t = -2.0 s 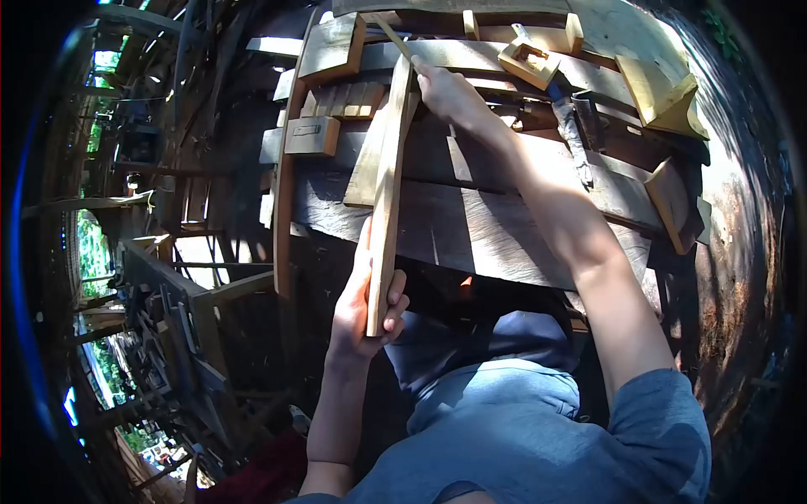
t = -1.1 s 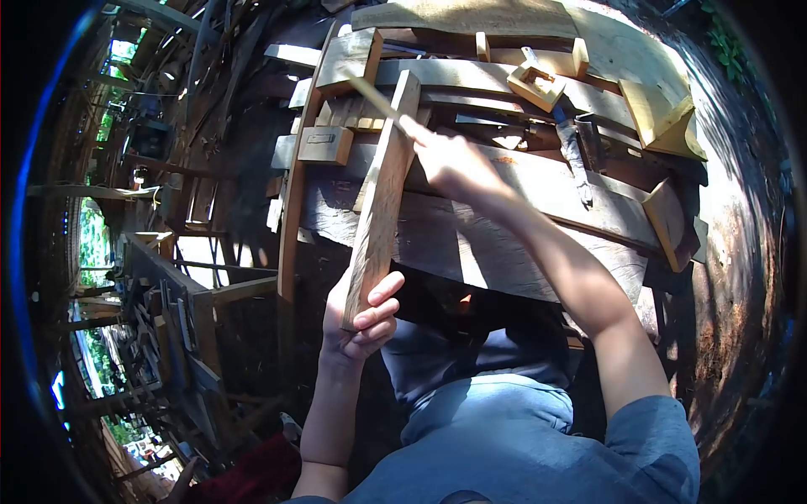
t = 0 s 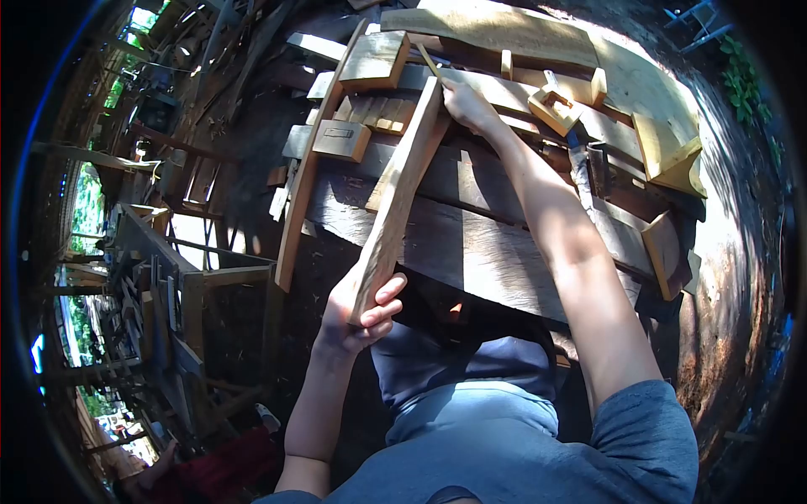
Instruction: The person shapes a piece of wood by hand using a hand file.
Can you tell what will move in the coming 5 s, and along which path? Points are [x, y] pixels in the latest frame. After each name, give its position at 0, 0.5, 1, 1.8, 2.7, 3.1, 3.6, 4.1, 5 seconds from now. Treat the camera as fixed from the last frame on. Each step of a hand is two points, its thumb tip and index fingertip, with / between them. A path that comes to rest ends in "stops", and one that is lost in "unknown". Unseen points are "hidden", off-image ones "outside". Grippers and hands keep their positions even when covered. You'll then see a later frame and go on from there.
long curved wooden slat: [400, 192] [395, 197] [397, 186] [395, 188] [380, 204] [388, 198] [391, 210] [397, 204] [389, 206]
thin yellow metal file blade: [432, 67] [427, 68] [427, 71] [418, 81] [418, 72] [323, 260] [326, 275] [316, 274] [343, 200]
left hand: [369, 266]/[391, 259] [372, 265]/[387, 266] [368, 261]/[386, 263] [366, 262]/[389, 254] [343, 257]/[375, 243] [352, 277]/[364, 250] [364, 281]/[380, 275] [368, 280]/[391, 275] [360, 270]/[377, 248]
right hand: [444, 88]/[436, 76] [446, 105]/[441, 93] [437, 107]/[433, 90] [435, 121]/[430, 101] [443, 109]/[437, 98] [415, 321]/[372, 283] [419, 345]/[376, 305] [423, 339]/[374, 302] [426, 267]/[390, 221]

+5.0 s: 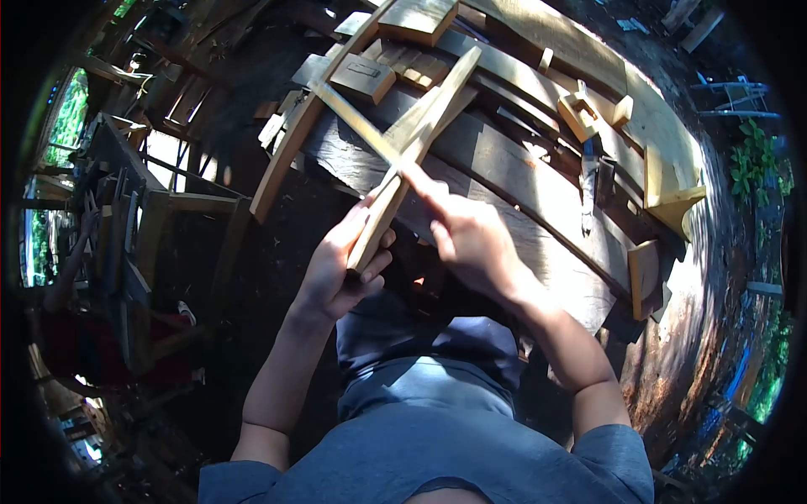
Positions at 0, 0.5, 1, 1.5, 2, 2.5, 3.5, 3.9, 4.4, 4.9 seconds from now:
long curved wooden slat: [412, 151] [409, 151] [412, 144] [413, 145] [411, 141] [418, 143] [447, 171] [463, 206] [431, 191] [382, 212]
thin yellow metal file blade: [366, 131] [404, 113] [420, 60] [445, 52] [441, 44] [456, 44] [538, 68] [609, 141] [593, 203] [475, 217]
left hand: [364, 210]/[384, 192] [360, 211]/[386, 198] [359, 210]/[384, 198] [358, 218]/[386, 212] [353, 214]/[380, 208] [361, 213]/[385, 199] [372, 240]/[397, 230] [327, 225]/[375, 226] [376, 157]/[371, 153] [303, 158]/[334, 171]
right hand: [432, 224]/[412, 165] [442, 177]/[426, 131] [457, 124]/[449, 95] [461, 112]/[460, 80] [456, 87]/[450, 62] [470, 91]/[466, 84] [517, 90]/[516, 99] [603, 165]/[590, 167] [575, 270]/[558, 250] [530, 272]/[475, 272]

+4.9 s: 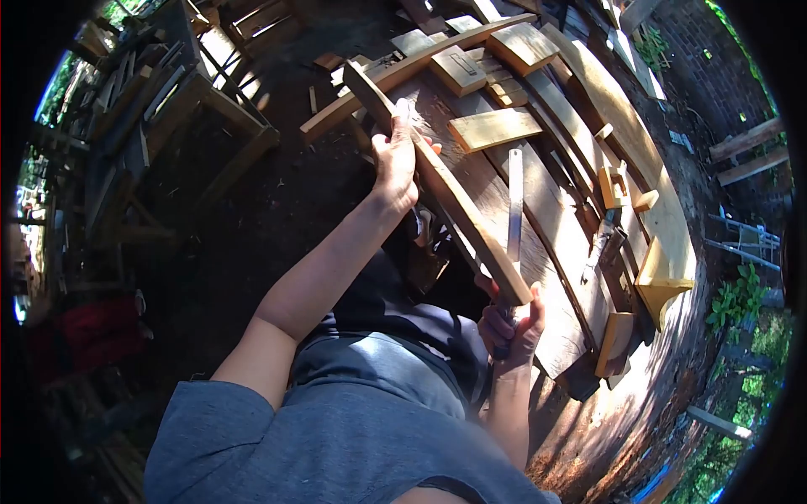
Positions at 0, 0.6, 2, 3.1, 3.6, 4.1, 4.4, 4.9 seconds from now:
long curved wooden slat: [444, 180] [430, 164] [488, 178] [473, 180] [475, 173] [479, 180] [488, 192] [491, 184]
thin yellow metal file blade: [514, 222] [468, 208] [453, 166] [452, 160] [473, 141] [498, 144] [504, 158] [533, 137]
left hand: [398, 101]/[413, 128] [388, 95]/[436, 110] [422, 195]/[461, 219] [389, 200]/[427, 228] [401, 189]/[442, 211] [421, 187]/[435, 179] [438, 244]/[450, 208] [428, 232]/[440, 198]
right hand: [543, 285]/[495, 269] [451, 307]/[454, 270] [477, 264]/[478, 215] [476, 254]/[479, 201] [476, 238]/[487, 186] [495, 226]/[507, 188] [505, 238]/[513, 200] [529, 194]/[532, 173]

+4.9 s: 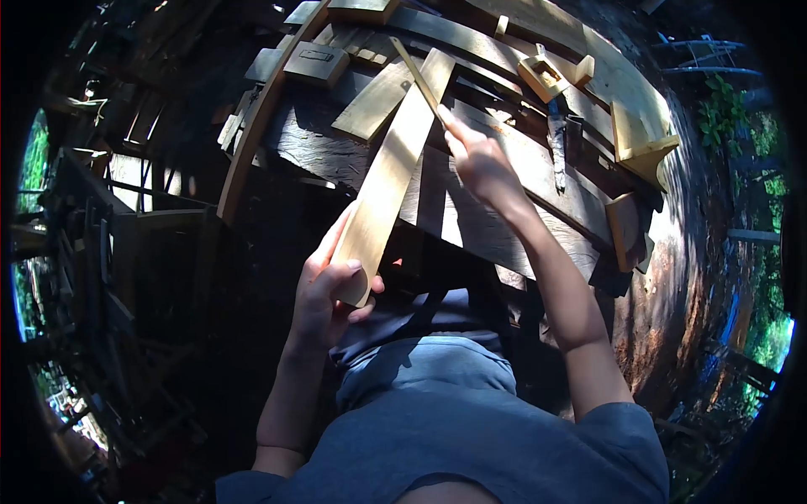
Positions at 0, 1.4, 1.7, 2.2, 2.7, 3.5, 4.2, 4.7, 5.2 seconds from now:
long curved wooden slat: [395, 170] [402, 146] [403, 141] [404, 145] [411, 144] [407, 140] [405, 135] [402, 128] [409, 134]
thin yellow metal file blade: [421, 83] [418, 67] [435, 45] [405, 76] [435, 41] [404, 49] [404, 45] [410, 60] [414, 57]
left hand: [355, 265]/[359, 211] [380, 242]/[369, 194] [372, 234]/[375, 208] [388, 225]/[389, 209] [394, 224]/[376, 181] [384, 219]/[372, 182] [389, 219]/[376, 189] [379, 208]/[372, 175] [387, 216]/[375, 181]
right hand: [450, 143]/[443, 118] [452, 121]/[447, 99] [451, 86]/[448, 73] [455, 133]/[443, 112] [455, 88]/[447, 67] [446, 113]/[432, 74] [448, 107]/[434, 69] [452, 121]/[439, 84] [457, 118]/[444, 78]

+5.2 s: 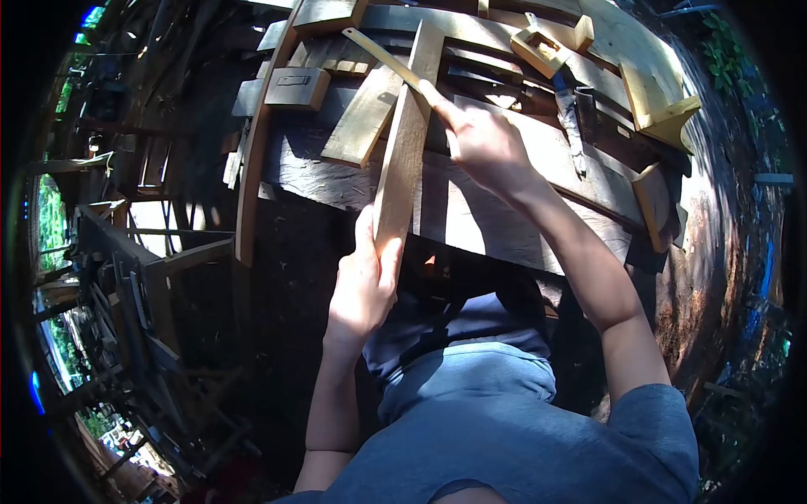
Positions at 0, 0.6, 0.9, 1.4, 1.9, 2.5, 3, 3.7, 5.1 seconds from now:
long curved wooden slat: [402, 149] [406, 147] [402, 153] [400, 142] [405, 148] [409, 138] [409, 133] [409, 128] [415, 145]
thin yellow metal file blade: [390, 62] [404, 15] [399, 50] [404, 35] [408, 10] [433, 21] [427, 16] [428, 16] [407, 17]
left hand: [395, 242]/[378, 206] [394, 241]/[377, 205] [392, 244]/[376, 208] [390, 242]/[378, 206] [393, 242]/[378, 206] [394, 242]/[377, 210] [395, 243]/[377, 209] [394, 242]/[375, 206] [412, 244]/[392, 214]
right hand: [452, 118]/[428, 77] [445, 70]/[431, 37] [452, 111]/[435, 73] [442, 95]/[429, 63] [441, 63]/[428, 31] [460, 73]/[451, 43] [454, 67]/[447, 38] [451, 61]/[445, 33] [444, 68]/[431, 38]

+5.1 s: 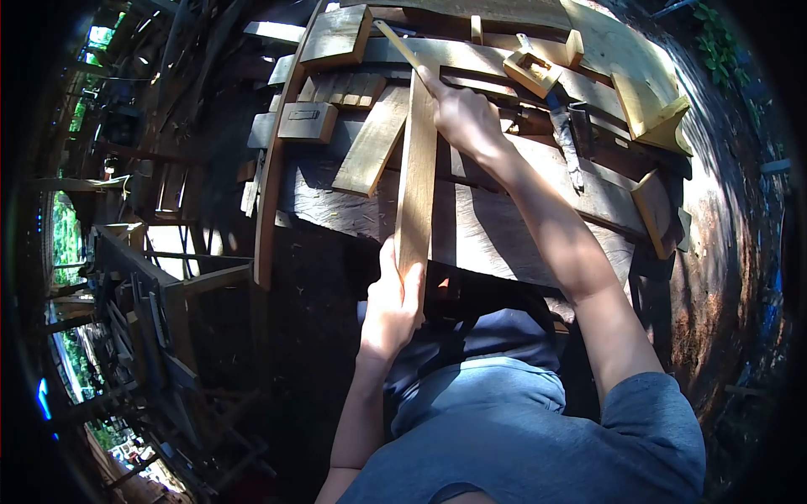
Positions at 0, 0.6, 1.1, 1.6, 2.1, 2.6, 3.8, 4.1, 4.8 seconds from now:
long curved wooden slat: [417, 174] [422, 168] [420, 167] [420, 169] [420, 167] [421, 167] [403, 184] stops
thin yellow metal file blade: [403, 50] [418, 49] [422, 49] [428, 50] [427, 47] [416, 47] [395, 76] [401, 56] [396, 74]
right hand: [441, 97]/[427, 69] [446, 86]/[440, 70] [445, 81]/[437, 70] [448, 80]/[442, 70] [446, 78]/[439, 65] [442, 77]/[433, 67] [435, 122]/[421, 99] [432, 96]/[422, 84] [434, 110]/[421, 91]

